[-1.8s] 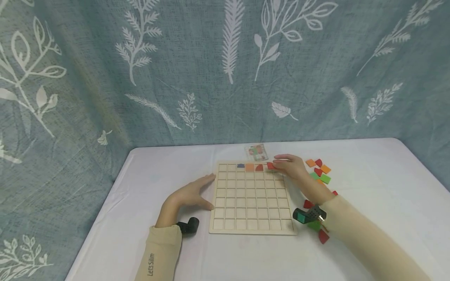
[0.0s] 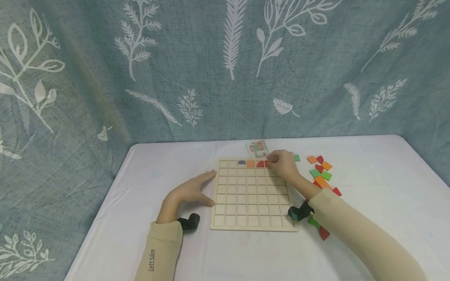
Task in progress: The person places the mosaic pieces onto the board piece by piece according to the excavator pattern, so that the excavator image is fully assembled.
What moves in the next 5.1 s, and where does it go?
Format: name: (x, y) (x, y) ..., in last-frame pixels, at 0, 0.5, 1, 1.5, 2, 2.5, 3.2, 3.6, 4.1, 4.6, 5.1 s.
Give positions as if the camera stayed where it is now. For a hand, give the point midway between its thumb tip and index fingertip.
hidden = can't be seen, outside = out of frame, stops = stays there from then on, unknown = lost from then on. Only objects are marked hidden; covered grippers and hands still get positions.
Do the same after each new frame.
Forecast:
orange square tile: (326, 185) (326, 185) (326, 185) (326, 185) (326, 185) (326, 186) (327, 184) (326, 181) (305, 178) (273, 173) (258, 173)
right hand: (257, 161) (256, 160) (263, 167) (299, 167) (313, 183) (311, 184) (313, 181) (311, 179) (290, 176) (260, 172) (246, 172)

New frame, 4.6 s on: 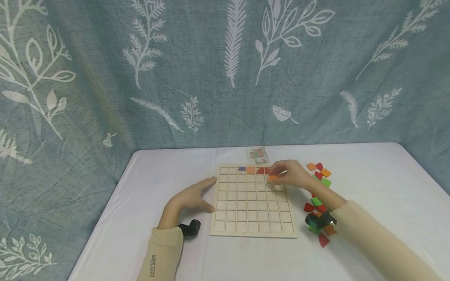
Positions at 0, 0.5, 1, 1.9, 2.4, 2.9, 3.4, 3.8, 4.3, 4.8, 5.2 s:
orange square tile: (273, 178) (259, 178) stops
right hand: (260, 177) (247, 177) (248, 178) (247, 176) (262, 170) (295, 174) (306, 179) (305, 184) stops

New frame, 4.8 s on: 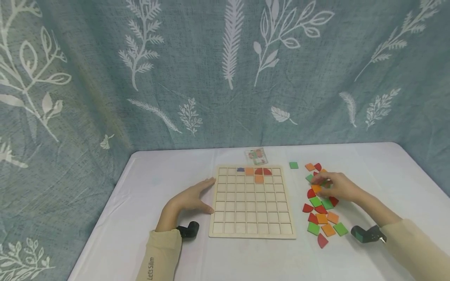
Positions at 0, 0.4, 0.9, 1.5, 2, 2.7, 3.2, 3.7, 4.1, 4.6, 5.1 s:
orange square tile: (316, 188) (316, 188) (317, 184) (302, 179) (278, 175) (269, 178) stops
right hand: (303, 186) (302, 186) (303, 182) (289, 177) (266, 174) (257, 177) (257, 177) (259, 174) (271, 174) (300, 172) (312, 181)

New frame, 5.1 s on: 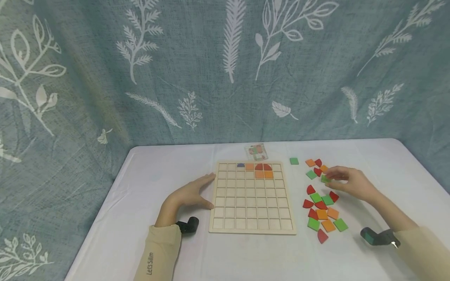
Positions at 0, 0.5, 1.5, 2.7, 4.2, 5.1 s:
orange square tile: (333, 213) (333, 213) (333, 211) (309, 188) (259, 182) (259, 183)
right hand: (313, 178) (318, 202) (316, 206) (294, 186) (246, 181) (247, 181)

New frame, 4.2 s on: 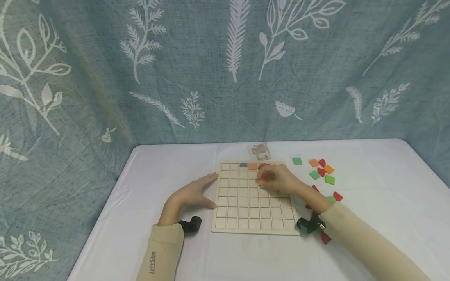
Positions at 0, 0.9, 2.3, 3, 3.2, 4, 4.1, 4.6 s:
orange square tile: (314, 163) (314, 163) (314, 163) (313, 163) (312, 163) (303, 167) (298, 169) (277, 176)
right hand: (249, 181) (250, 180) (298, 160) (298, 161) (298, 162) (289, 166) (284, 167) (264, 173)

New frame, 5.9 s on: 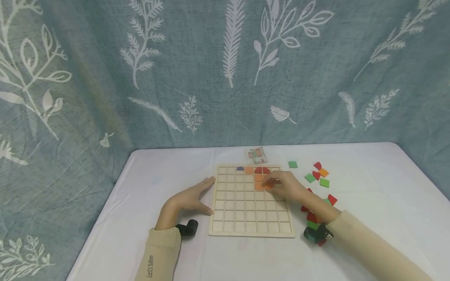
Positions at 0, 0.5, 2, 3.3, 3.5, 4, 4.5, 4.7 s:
red quarter-circle tile: hidden hidden (309, 192) (299, 191) (295, 190) (280, 189) (265, 192) (262, 193)
right hand: (255, 185) (255, 184) (294, 190) (285, 189) (281, 188) (266, 189) (251, 191) (249, 192)

